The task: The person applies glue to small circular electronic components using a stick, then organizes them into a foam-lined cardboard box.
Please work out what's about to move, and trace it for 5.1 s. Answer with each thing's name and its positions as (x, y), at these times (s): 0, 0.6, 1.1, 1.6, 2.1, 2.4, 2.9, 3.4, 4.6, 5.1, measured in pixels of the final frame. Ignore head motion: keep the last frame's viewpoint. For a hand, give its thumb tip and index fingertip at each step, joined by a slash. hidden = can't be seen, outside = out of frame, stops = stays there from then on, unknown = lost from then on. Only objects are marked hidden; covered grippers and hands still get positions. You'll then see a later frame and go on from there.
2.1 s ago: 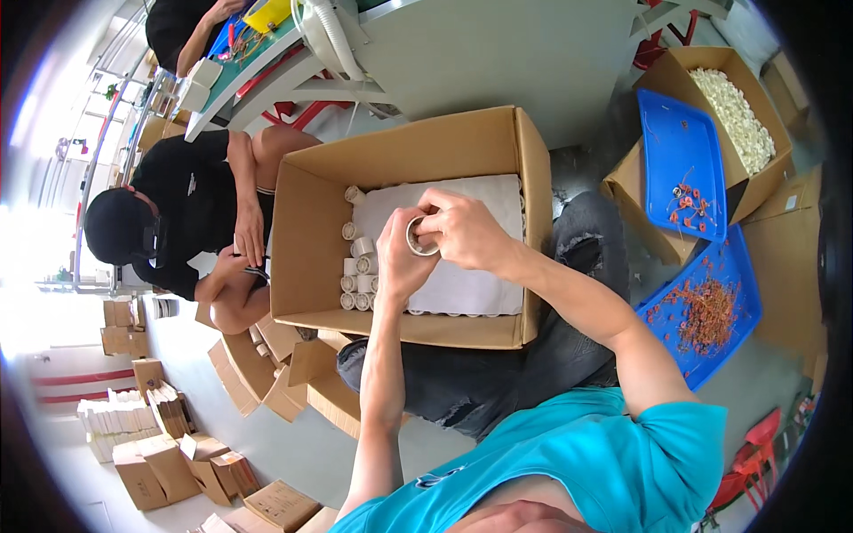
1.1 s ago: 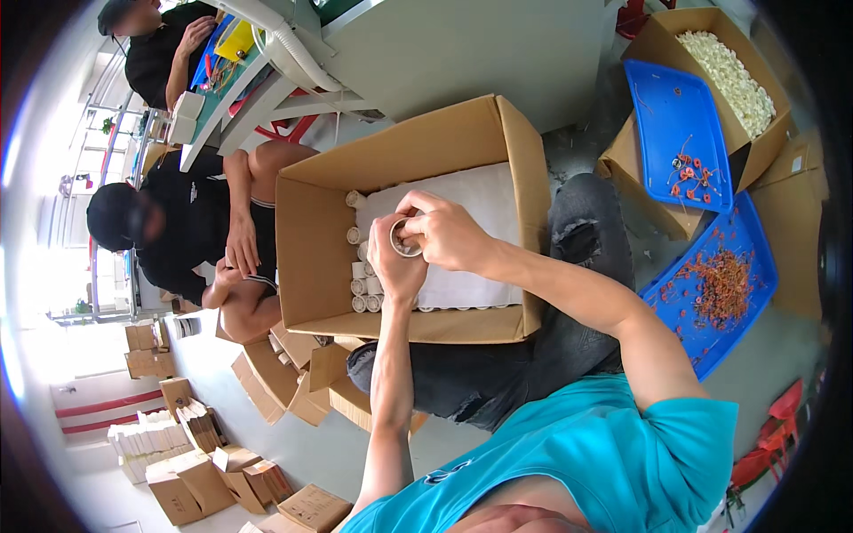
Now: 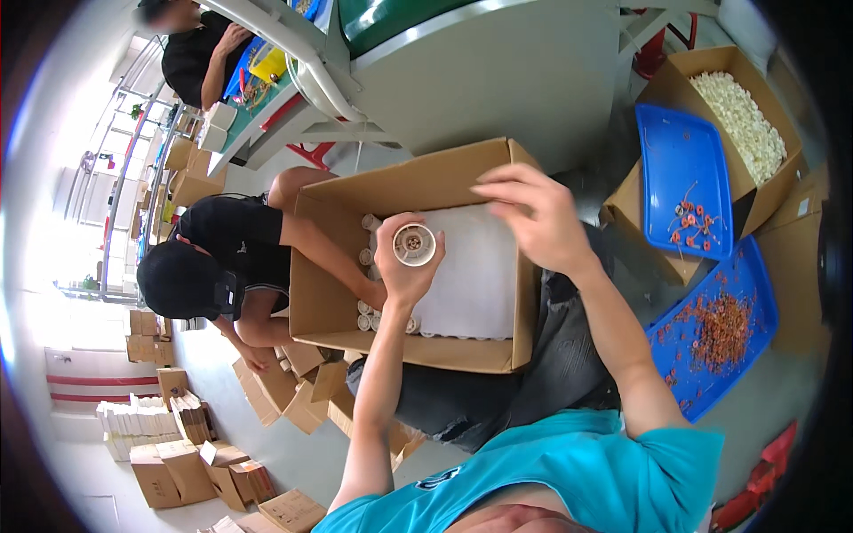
white cylindrical plastic housing: (414, 245) outside outside outside outside outside hidden hidden hidden hidden
white cylindrical plastic housing: (412, 324) (412, 324) (412, 324) hidden hidden hidden (342, 273) (376, 269) (391, 264) (420, 266)
small round component with orange wires: hidden hidden hidden hidden (735, 233) (676, 200) (410, 204) (420, 227) (402, 263) (412, 272)
left hand: (442, 233)/(412, 217) outside (442, 266)/(435, 241) (424, 341)/(420, 337) (418, 329)/(414, 321) (431, 309)/(426, 291) (372, 278)/(344, 247) (398, 277)/(373, 261) (405, 263)/(371, 247) (421, 265)/(403, 248)
right hand: (498, 209)/(482, 194) (558, 263)/(551, 253) (672, 212)/(672, 202) (697, 221)/(699, 217) (740, 227)/(743, 220) (676, 202)/(677, 190) (411, 210)/(402, 196) (426, 228)/(414, 218) (412, 270)/(397, 259) (417, 274)/(407, 266)

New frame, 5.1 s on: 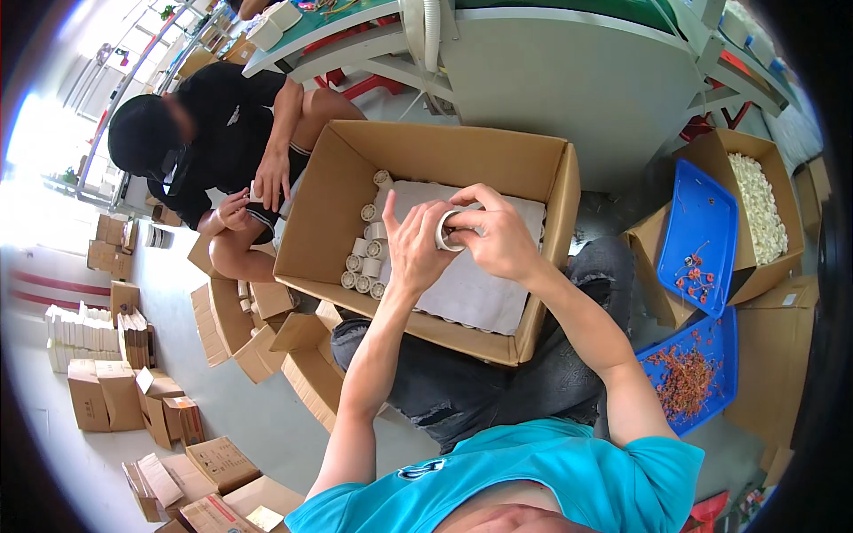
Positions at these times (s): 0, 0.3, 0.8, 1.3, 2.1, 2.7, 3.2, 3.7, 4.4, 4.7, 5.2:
white cylindrical plastic housing: (452, 231) (454, 232) (452, 236) (453, 241) (538, 11) hidden hidden hidden outside outside hidden
white cylindrical plastic housing: (376, 248) (376, 248) (376, 248) (376, 248) hidden hidden hidden hidden hidden (412, 175) (398, 209)
small round component with orange wires: hidden hidden hidden hidden hidden hidden (764, 248) (761, 300) (712, 229) (544, 158) (479, 181)
left hand: (455, 230)/(449, 206) (465, 238)/(454, 209) (463, 237)/(453, 211) (463, 246)/(456, 218) (552, 32)/outside outside (587, 144)/(606, 127) (409, 208)/(407, 208) (384, 226)/(367, 212) (425, 203)/(411, 167) (419, 229)/(396, 196)
right hand: (455, 237)/(448, 225) (457, 240)/(449, 227) (453, 236)/(448, 229) (451, 243)/(447, 239) (699, 258)/(703, 248) (706, 260)/(708, 247) (747, 234)/(750, 225) (772, 311)/(778, 301) (708, 234)/(713, 220) (550, 165)/(541, 149) (487, 187)/(477, 172)

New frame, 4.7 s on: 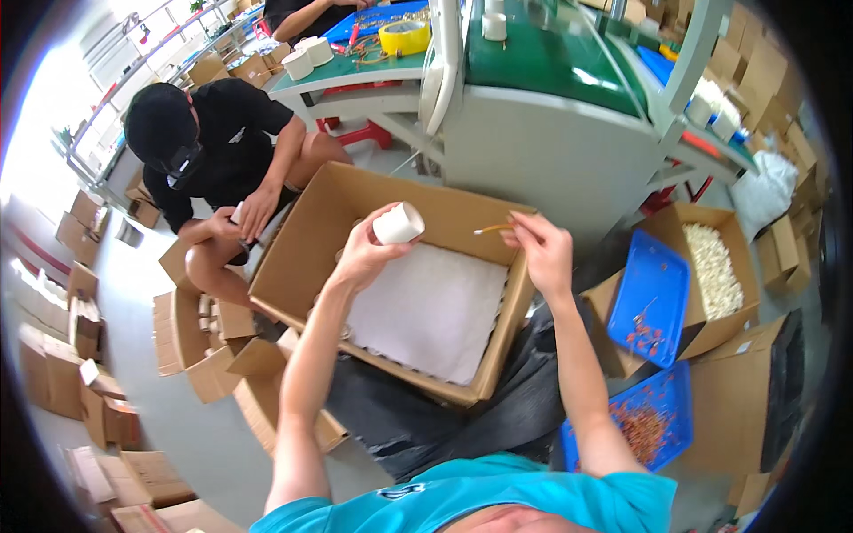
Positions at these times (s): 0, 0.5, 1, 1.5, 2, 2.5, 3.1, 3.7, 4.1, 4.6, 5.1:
white cylindrical plastic housing: (399, 224) (383, 252) (418, 276) (404, 267) (399, 258) (410, 264) (427, 284) (428, 283) (428, 288) (429, 281) (429, 277)
small round component with orange wires: (513, 223) (455, 238) (447, 250) (469, 233) (451, 258) (438, 257) (426, 284) hidden hidden hidden hidden
left hand: (406, 250)/(397, 218) (398, 273)/(381, 241) (429, 289)/(419, 261) (431, 291)/(416, 257) (414, 270)/(397, 236) (422, 277)/(409, 242) (437, 294)/(426, 264) (443, 295)/(430, 265) (440, 298)/(431, 270) (437, 289)/(428, 262) (437, 289)/(428, 259)
right hand: (518, 229)/(512, 215) (461, 244)/(453, 230) (451, 252)/(443, 244) (475, 237)/(471, 225) (463, 269)/(455, 253) (452, 271)/(444, 255) (430, 292)/(425, 278) (429, 287)/(425, 279) (431, 286)/(424, 280) (429, 283)/(423, 275) (433, 279)/(429, 272)

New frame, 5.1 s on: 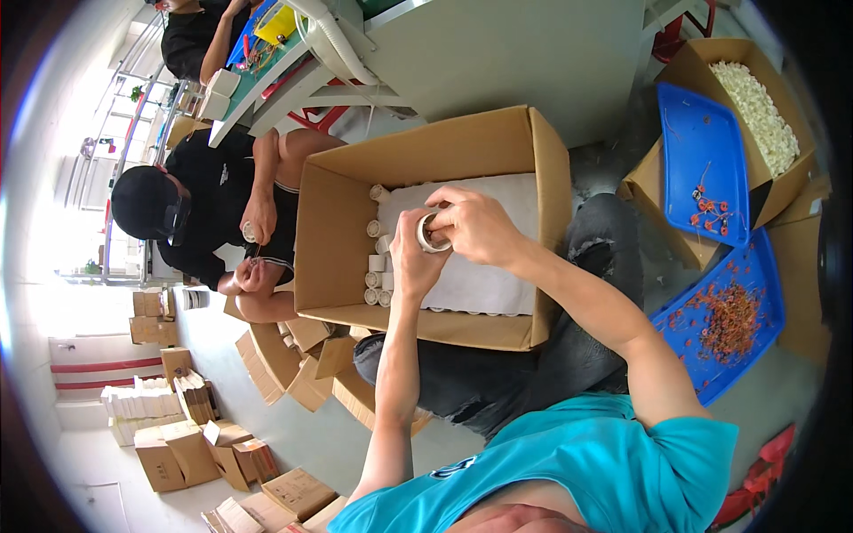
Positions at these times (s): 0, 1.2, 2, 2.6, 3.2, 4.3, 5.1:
white cylindrical plastic housing: (435, 232) outside hidden hidden outside hidden hidden
white cylindrical plastic housing: (388, 281) (388, 281) hidden hidden hidden (439, 244) (416, 228)
small round component with orange wires: hidden hidden hidden hidden (616, 123) (458, 181) (447, 193)
left hand: (454, 236)/(428, 212) outside (442, 96)/(432, 78) (392, 281)/(386, 277) (417, 217)/(400, 207) (469, 255)/(459, 227) (447, 222)/(419, 205)
right hand: (441, 231)/(434, 225) (666, 172)/(665, 149) (723, 210)/(728, 203) (764, 190)/(769, 179) (621, 128)/(613, 113) (468, 185)/(456, 175) (456, 197)/(444, 186)

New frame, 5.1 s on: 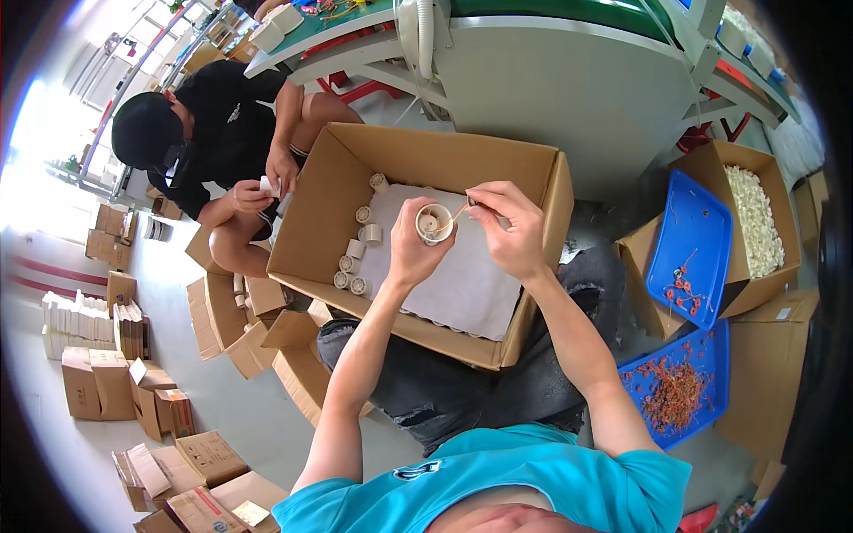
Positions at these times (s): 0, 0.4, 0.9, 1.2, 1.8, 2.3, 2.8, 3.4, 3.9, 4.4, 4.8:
white cylindrical plastic housing: (435, 224) (445, 232) (455, 240) (455, 239) (453, 246) (448, 246) (487, 37) hidden hidden hidden outside
small round component with orange wires: (471, 201) (454, 219) (454, 241) hidden hidden hidden hidden hidden hidden hidden hidden
left hand: (453, 229)/(434, 204) (461, 240)/(444, 212) (467, 249)/(458, 222) (468, 250)/(459, 222) (465, 258)/(458, 230) (460, 257)/(453, 230) (511, 60)/(477, 20) (521, 68)/(510, 42) (372, 275)/(359, 261) (366, 255)/(352, 253) (392, 240)/(388, 218)
right hand: (476, 208)/(470, 194) (462, 225)/(457, 212) (457, 245)/(450, 235) (457, 244)/(448, 238) (455, 246)/(447, 242) (447, 247)/(440, 242) (538, 164)/(540, 150) (551, 174)/(550, 156) (516, 194)/(515, 173) (500, 197)/(498, 178) (616, 187)/(620, 171)

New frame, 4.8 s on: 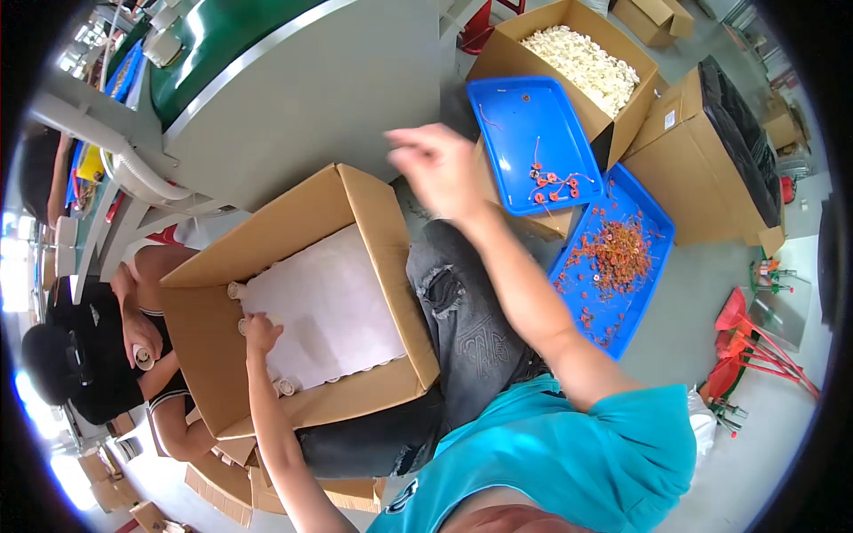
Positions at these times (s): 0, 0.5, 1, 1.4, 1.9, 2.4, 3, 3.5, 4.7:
white cylindrical plastic housing: hidden (299, 277) (305, 302) (284, 321) (260, 309) (267, 308) (285, 304) (289, 309) (293, 311)
small round component with orange wires: hidden hidden (344, 246) (291, 266) (271, 271) (269, 289) (277, 317) hidden hidden
left hand: (279, 331)/(262, 315) (279, 282)/(287, 260) (326, 311)/(292, 268) (304, 335)/(282, 307) (273, 304)/(240, 295) (281, 304)/(250, 295) (294, 305)/(267, 290) (302, 305)/(275, 293) (299, 316)/(278, 300)
right hand: (401, 159)/(395, 141) (529, 160)/(535, 158) (350, 252)/(333, 241) (292, 278)/(282, 268) (273, 280)/(257, 265) (272, 294)/(258, 284) (281, 316)/(271, 310) (289, 319)/(277, 313) (291, 321)/(279, 321)

